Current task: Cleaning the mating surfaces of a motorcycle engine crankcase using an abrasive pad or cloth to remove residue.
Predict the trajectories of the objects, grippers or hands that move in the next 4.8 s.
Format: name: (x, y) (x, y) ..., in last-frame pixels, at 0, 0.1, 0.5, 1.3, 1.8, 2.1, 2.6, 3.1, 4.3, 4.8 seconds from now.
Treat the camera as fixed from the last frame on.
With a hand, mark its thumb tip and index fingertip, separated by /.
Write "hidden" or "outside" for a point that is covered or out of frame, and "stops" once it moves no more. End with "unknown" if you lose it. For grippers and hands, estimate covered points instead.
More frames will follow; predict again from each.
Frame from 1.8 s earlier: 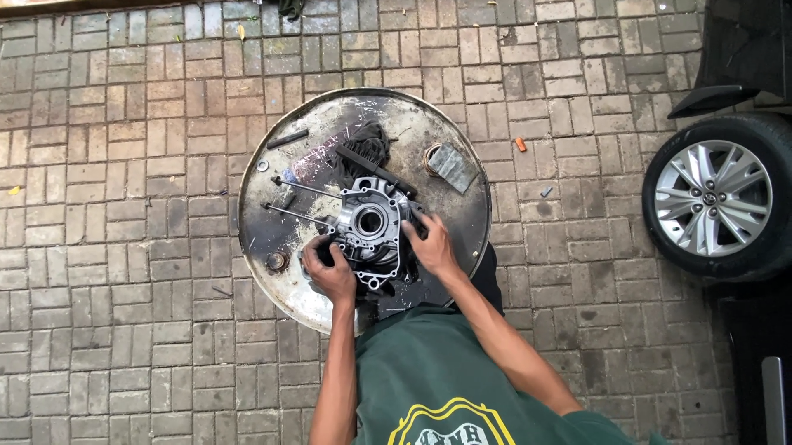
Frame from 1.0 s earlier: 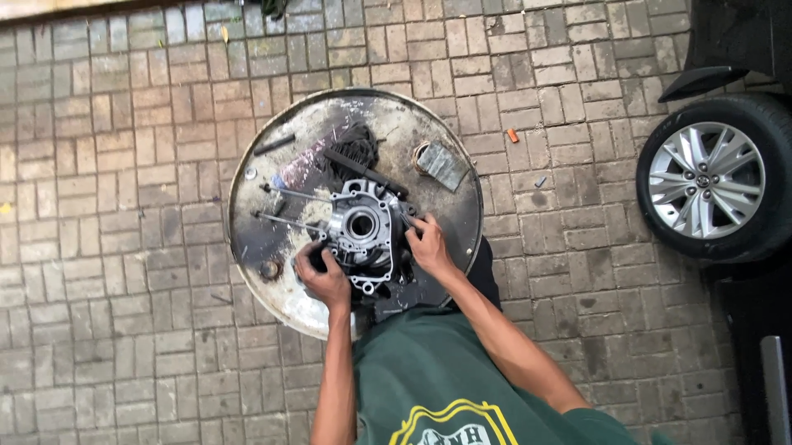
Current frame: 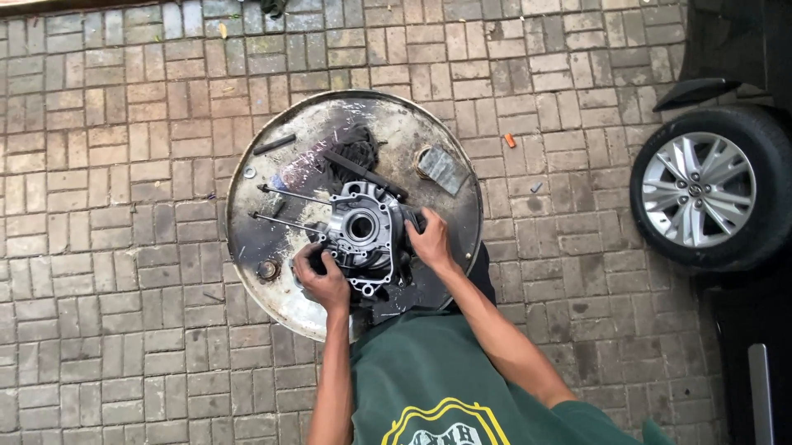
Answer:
small dark abrasive pad: (416, 221) (416, 222) (416, 222) (425, 206) (417, 219) (414, 216) (416, 220) (414, 209) stops
right hand: (406, 220)/(417, 211) (405, 222)/(413, 217) (407, 224)/(411, 224) (414, 201)/(421, 193) (405, 218)/(407, 216) (399, 219)/(406, 214) (405, 220)/(408, 223) (410, 204)/(411, 205) (405, 210)/(413, 210) (402, 208)/(407, 205)

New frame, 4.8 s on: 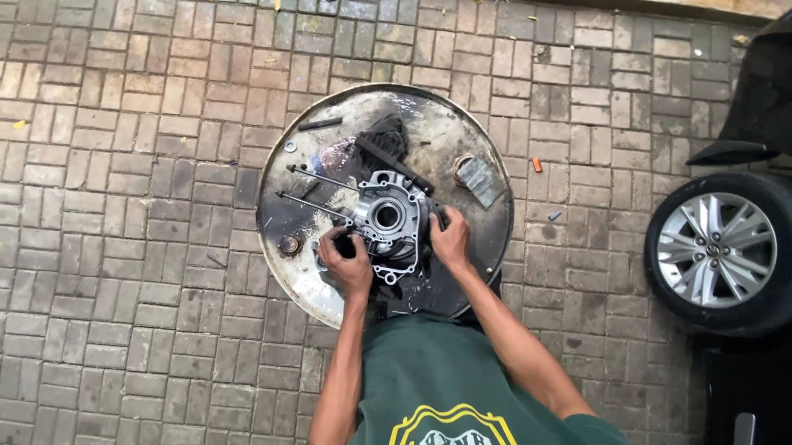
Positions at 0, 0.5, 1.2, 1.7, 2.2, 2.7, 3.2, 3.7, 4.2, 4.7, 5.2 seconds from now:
small dark abrasive pad: (441, 219) (437, 206) (439, 212) (435, 202) (440, 218) (435, 210) (431, 204) (435, 214) (433, 203) (432, 207) (434, 227)
right hand: (434, 211)/(438, 209) (431, 203)/(437, 200) (432, 209)/(439, 210) (429, 198)/(437, 195) (429, 211)/(436, 209) (430, 215)/(431, 215) (425, 210)/(428, 212) (430, 220)/(429, 218) (427, 212)/(427, 209) (427, 220)/(427, 217) (426, 232)/(427, 228)

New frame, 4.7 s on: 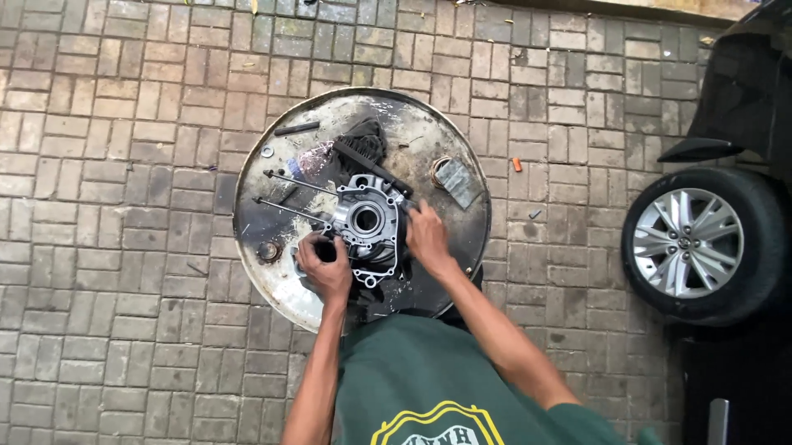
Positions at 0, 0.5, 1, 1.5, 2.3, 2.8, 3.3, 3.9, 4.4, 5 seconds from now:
small dark abrasive pad: (411, 209) (413, 229) (417, 231) (418, 221) (418, 215) (413, 228) (412, 221) (413, 222) (414, 229) (417, 206)
left hand: (339, 240)/(327, 244) (338, 238)/(327, 243) (338, 242)/(328, 248) (338, 240)/(328, 247) (338, 235)/(318, 230) (337, 231)/(331, 225) stops
right hand: (406, 222)/(406, 219) (405, 234)/(407, 230) (404, 233)/(409, 232) (409, 221)/(411, 215) (405, 222)/(416, 210) (405, 231)/(405, 220) (406, 226)/(413, 211) (407, 226)/(411, 215) (402, 232)/(407, 220) (408, 206)/(417, 196)

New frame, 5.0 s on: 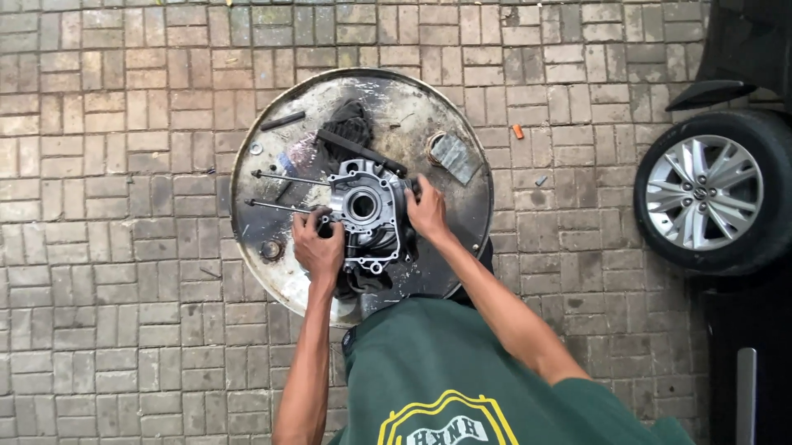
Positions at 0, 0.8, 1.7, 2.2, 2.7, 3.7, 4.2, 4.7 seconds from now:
small dark abrasive pad: (415, 188) (412, 203) (411, 206) (409, 201) (409, 207) (410, 224) (410, 227) (402, 188)
right hand: (405, 188)/(414, 177) (404, 203)/(407, 196) (402, 203)/(405, 201) (399, 203)/(406, 201) (401, 206)/(405, 201) (399, 228)/(397, 217) (399, 237)/(401, 220) (397, 193)/(405, 175)

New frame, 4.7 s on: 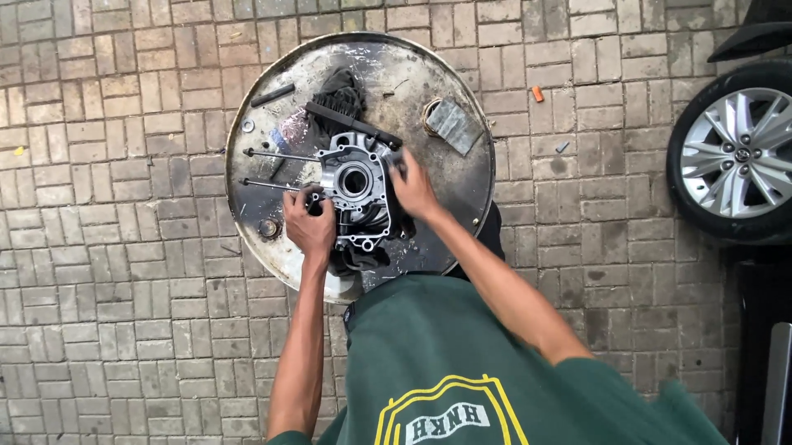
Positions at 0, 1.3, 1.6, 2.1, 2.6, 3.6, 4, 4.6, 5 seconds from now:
small dark abrasive pad: (396, 162) (395, 150) (407, 210) (407, 179) (393, 143) (420, 203) (420, 203) hidden hidden
dirty grey wiping rag: (360, 258) (360, 258) (360, 258) (360, 258) (360, 258) (355, 261) (421, 268) (410, 180) (407, 189)
left hand: (323, 204)/(321, 195) (326, 203)/(322, 193) (325, 204)/(322, 194) (326, 203)/(321, 194) (325, 202)/(321, 193) (365, 267)/(347, 259) (410, 257)/(419, 259) (296, 237)/(294, 226) (327, 200)/(315, 189)
right hand: (391, 168)/(400, 148) (384, 155)/(383, 148) (397, 210)/(396, 203) (395, 186)/(394, 183) (382, 146)/(379, 145) (440, 229)/(435, 216) (409, 277)/(409, 247) (392, 178)/(402, 167) (401, 194)/(392, 181)

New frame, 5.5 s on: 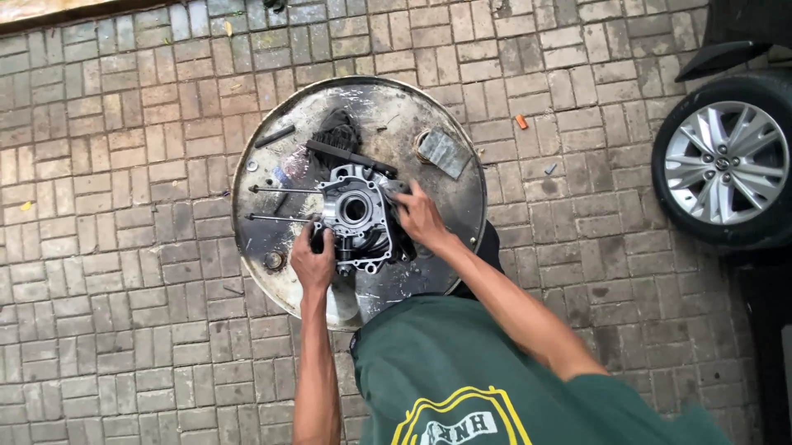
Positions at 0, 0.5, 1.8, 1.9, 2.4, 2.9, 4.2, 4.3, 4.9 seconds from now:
dirty grey wiping rag: (397, 198) (395, 194) (397, 196) (395, 194) (397, 194) (408, 219) (414, 233) (425, 237) (418, 179)
right hand: (397, 205)/(387, 207) (396, 207)/(391, 207) (396, 191)/(381, 185) (393, 199)/(381, 192) (395, 188)/(383, 183) (402, 231)/(397, 220) (403, 243)/(408, 228) (425, 227)/(423, 212) (436, 205)/(438, 183)

